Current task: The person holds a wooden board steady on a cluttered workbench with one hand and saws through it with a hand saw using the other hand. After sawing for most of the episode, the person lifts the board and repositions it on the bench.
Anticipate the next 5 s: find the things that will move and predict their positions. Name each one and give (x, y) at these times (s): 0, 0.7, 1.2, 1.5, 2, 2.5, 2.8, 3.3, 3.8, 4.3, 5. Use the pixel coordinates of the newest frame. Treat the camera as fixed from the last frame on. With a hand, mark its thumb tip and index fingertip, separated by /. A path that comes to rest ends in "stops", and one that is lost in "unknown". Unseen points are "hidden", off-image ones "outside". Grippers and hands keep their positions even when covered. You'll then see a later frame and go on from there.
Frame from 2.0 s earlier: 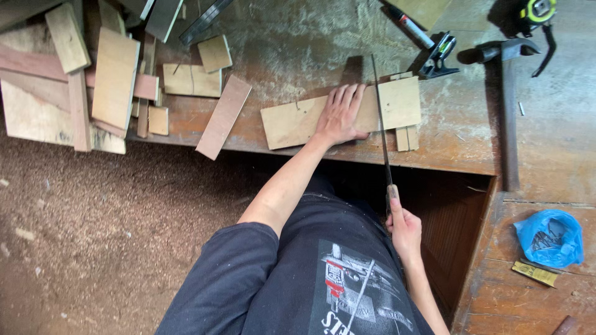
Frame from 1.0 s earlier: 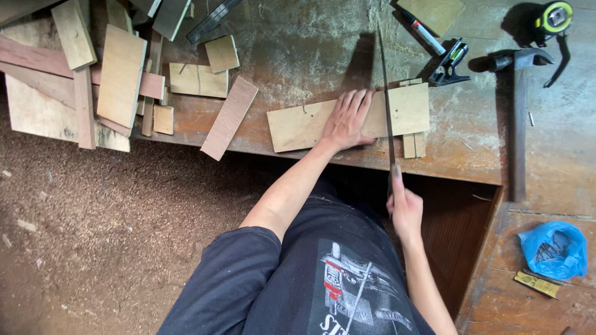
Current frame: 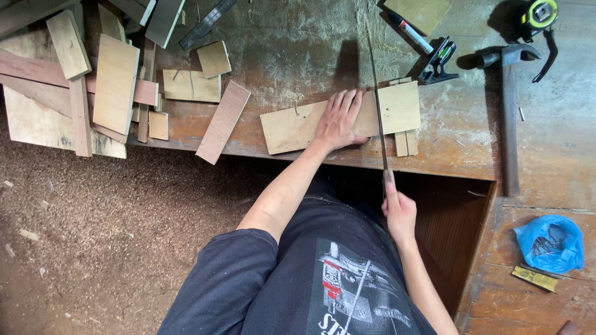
hand saw: (380, 124) (380, 124) (379, 125) (380, 129) (381, 139) (381, 144) (381, 144) (384, 158) (385, 159) (384, 158) (380, 125)
right hand: (391, 186)/(386, 209) (390, 189)/(385, 209) (390, 191)/(385, 210) (388, 193)/(384, 213) (392, 198)/(387, 217) (391, 199)/(386, 219) (393, 204)/(388, 223) (394, 212)/(390, 231) (395, 214)/(389, 232) (395, 213)/(390, 232) (391, 188)/(387, 208)

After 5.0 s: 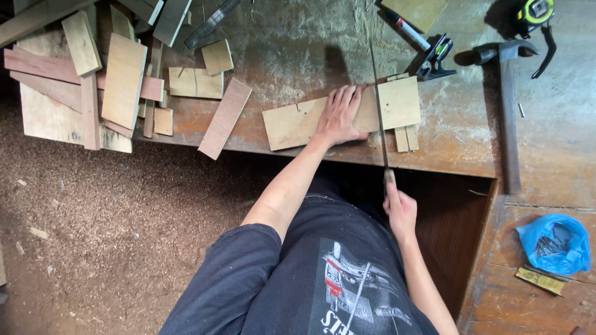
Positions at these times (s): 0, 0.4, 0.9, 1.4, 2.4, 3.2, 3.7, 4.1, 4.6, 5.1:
hand saw: (381, 124) (384, 146) (385, 149) (383, 135) (381, 118) (384, 137) (386, 133) (385, 121) (380, 100) (381, 106)
long pale board with one stained face: (342, 114) (343, 112) (343, 113) (342, 113) (342, 109) (343, 110) (345, 109) (345, 113) (341, 92) (338, 89)
left hand: (365, 135)/(359, 86) (365, 135)/(359, 85) (364, 135)/(360, 84) (365, 134)/(359, 84) (366, 132)/(358, 80) (366, 133)/(360, 82) (367, 132)/(360, 81) (368, 137)/(361, 83) (368, 115)/(352, 57) (370, 112)/(344, 51)
right hand: (392, 187)/(387, 207) (396, 202)/(390, 222) (396, 205)/(391, 224) (394, 193)/(390, 214) (395, 185)/(387, 200) (395, 201)/(387, 218) (397, 197)/(388, 216) (396, 186)/(388, 205) (393, 163)/(388, 180) (396, 166)/(392, 186)

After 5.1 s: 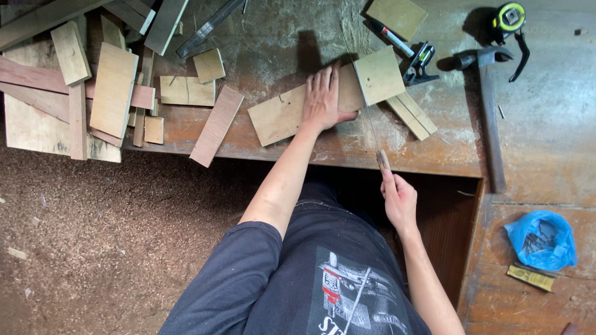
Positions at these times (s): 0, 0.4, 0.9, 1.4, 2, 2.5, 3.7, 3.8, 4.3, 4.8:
hand saw: (369, 112) (370, 113) (376, 130) (380, 134) (374, 123) (375, 127) (372, 125) (371, 123) (361, 131) (362, 132)
long pale board with one stained face: (327, 97) (329, 98) (330, 102) (331, 103) (332, 104) (331, 105) (315, 99) (315, 99) (309, 110) (306, 111)
left hand: (359, 119)/(332, 60) (357, 119)/(335, 65) (359, 123)/(337, 69) (361, 123)/(340, 70) (360, 126)/(340, 72) (358, 125)/(338, 74) (350, 111)/(324, 61) (349, 112)/(324, 61) (344, 126)/(317, 76) (342, 125)/(317, 74)
right hand: (387, 170)/(383, 190) (388, 172)/(385, 192) (396, 186)/(390, 205) (399, 192)/(395, 210) (393, 176)/(389, 194) (394, 185)/(389, 203) (397, 177)/(393, 193) (397, 178)/(395, 195) (390, 185)/(387, 205) (388, 187)/(386, 207)

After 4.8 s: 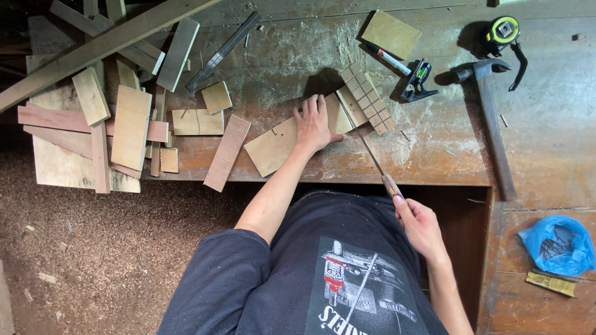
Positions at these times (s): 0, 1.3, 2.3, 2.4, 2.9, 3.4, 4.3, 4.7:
hand saw: (367, 147) (407, 123) (350, 129) (351, 130) (366, 139) (368, 139) (363, 145) (360, 138)
long pale board with one stained face: (311, 128) (317, 126) (309, 124) (309, 125) (319, 127) (325, 122) (320, 125) (320, 124)
left hand: (347, 139)/(319, 93) (340, 128)/(339, 109) (337, 137)/(312, 97) (336, 138)/(312, 98) (341, 147)/(327, 103) (345, 145)/(337, 100) stops
right hand: (397, 200)/(397, 219) (414, 187)/(407, 203) (378, 178)/(379, 194) (379, 181)/(379, 196) (390, 195)/(389, 211) (388, 196)/(386, 211) (384, 201)/(381, 220) (380, 194)/(379, 214)

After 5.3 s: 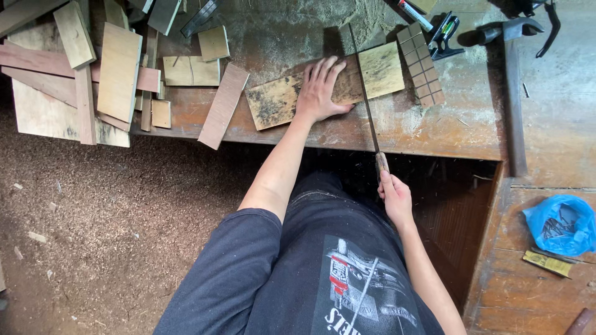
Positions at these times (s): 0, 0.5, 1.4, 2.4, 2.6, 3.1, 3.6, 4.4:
hand saw: (369, 114) (370, 113) (381, 117) (389, 117) (387, 118) (376, 110) (378, 109) (365, 132)
left hand: (352, 110)/(344, 59) (356, 99)/(343, 57) (332, 59)/(340, 50) (337, 73)/(357, 69) (360, 144)/(355, 149) (348, 106)/(347, 57) (352, 104)/(352, 61) (336, 122)/(350, 80)
right hand: (384, 172)/(380, 189) (385, 172)/(381, 189) (400, 170)/(396, 188) (408, 171)/(404, 187) (406, 171)/(401, 187) (387, 164)/(383, 181) (390, 167)/(386, 185) (374, 191)/(368, 207)

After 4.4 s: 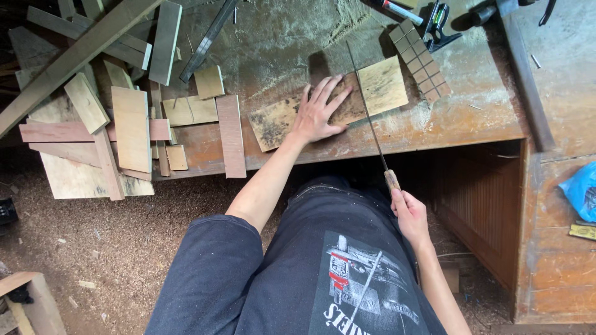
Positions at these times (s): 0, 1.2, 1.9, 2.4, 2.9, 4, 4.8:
hand saw: (374, 134) (354, 120) (323, 130) (349, 117) (382, 87) (372, 95) (361, 115)
long pale board with one stained face: (329, 104) (301, 93) (269, 119) (298, 102) (302, 82) (311, 91) (318, 98)
left hand: (344, 130)/(349, 88) (319, 115)/(312, 70) (292, 135)/(278, 95) (319, 121)/(310, 83) (328, 100)/(320, 54) (330, 115)/(304, 66) (341, 124)/(320, 66)
right hand: (395, 191)/(392, 208) (382, 167)/(383, 183) (357, 167)/(363, 182) (379, 163)/(382, 180) (407, 144)/(400, 169) (396, 160)/(393, 176) (381, 174)/(377, 191)

